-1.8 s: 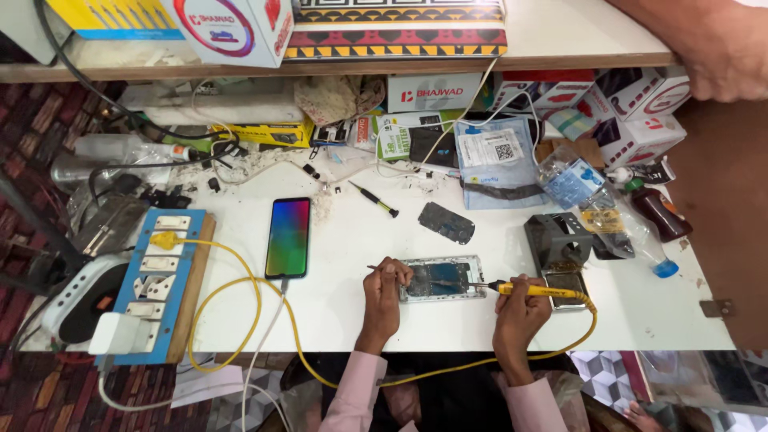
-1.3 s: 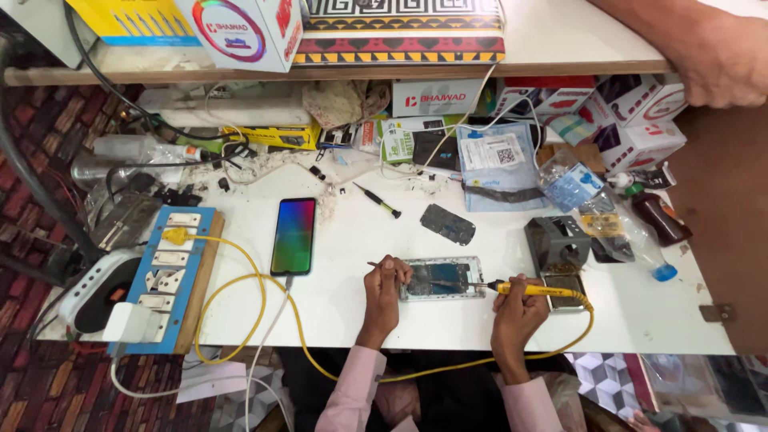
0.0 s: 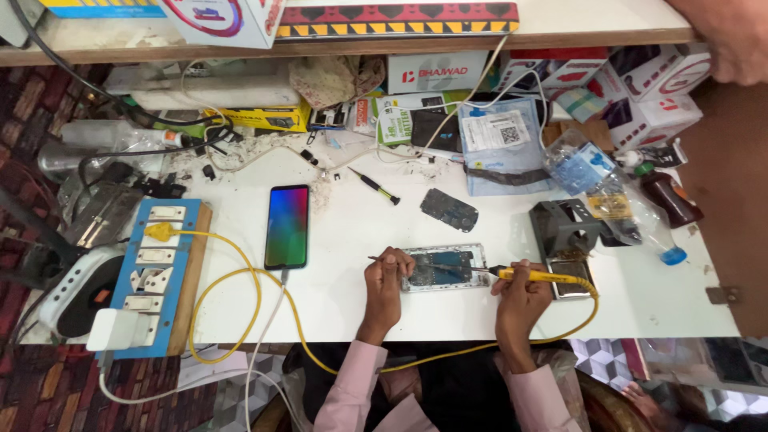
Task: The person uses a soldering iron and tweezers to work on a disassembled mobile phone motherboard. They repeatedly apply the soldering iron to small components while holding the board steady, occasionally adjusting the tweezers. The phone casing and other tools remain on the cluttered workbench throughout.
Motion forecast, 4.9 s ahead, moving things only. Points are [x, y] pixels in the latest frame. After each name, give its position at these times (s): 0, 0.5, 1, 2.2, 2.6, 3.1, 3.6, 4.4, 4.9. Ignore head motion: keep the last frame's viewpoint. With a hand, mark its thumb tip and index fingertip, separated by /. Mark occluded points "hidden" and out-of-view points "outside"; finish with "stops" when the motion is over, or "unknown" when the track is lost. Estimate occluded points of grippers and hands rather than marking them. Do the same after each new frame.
yellow soldering iron: [506, 274] [509, 276] [510, 283] [546, 287] [542, 285] [523, 291] [522, 288] [516, 285] [513, 274]
metal tweezers: [390, 263] [392, 263] [389, 259] [406, 241] [401, 240] [394, 239] [387, 238] [407, 223] [398, 252]
disassembled white phone: [444, 268] [444, 268] [444, 268] [442, 273] [422, 268] [421, 271] [426, 266] stops
left hand: [390, 254]/[402, 276] [390, 254]/[403, 275] [385, 246]/[399, 266] [422, 253]/[416, 227] [409, 283]/[394, 285] [378, 233]/[387, 238] [370, 228]/[383, 227] [403, 218]/[412, 222] [391, 245]/[403, 248]
right hand: [524, 265]/[512, 272] [525, 264]/[513, 271] [527, 270]/[517, 278] [570, 287]/[549, 289] [568, 279]/[550, 284] [544, 281]/[529, 287] [541, 276]/[528, 286] [535, 270]/[521, 279] [531, 264]/[516, 270]

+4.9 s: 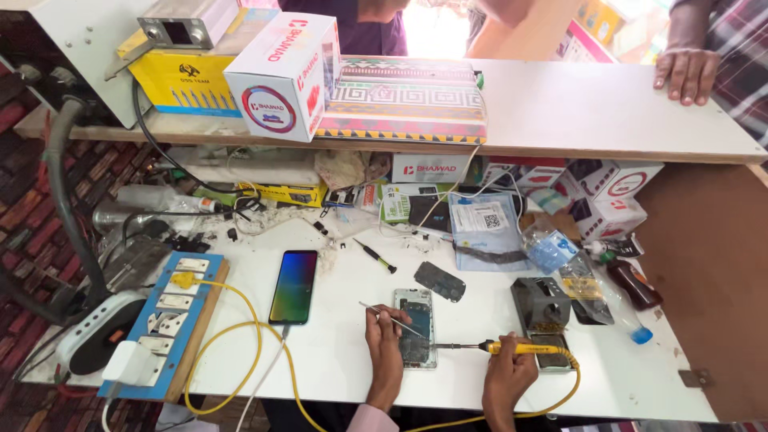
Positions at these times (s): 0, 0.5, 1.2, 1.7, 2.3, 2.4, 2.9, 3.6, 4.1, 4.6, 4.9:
metal tweezers: [390, 318] [391, 331] [394, 334] [389, 339] [385, 330] [385, 332] [390, 336] [388, 337] [387, 329] [387, 325] [390, 331]
left hand: [384, 311]/[395, 315] [378, 315]/[387, 317] [380, 320]/[392, 326] [382, 327]/[392, 333] [378, 324]/[387, 332] [377, 324]/[386, 331] [384, 326]/[393, 337] [385, 327]/[390, 342] [368, 312]/[382, 321] [380, 315]/[391, 327] [382, 321]/[393, 334]

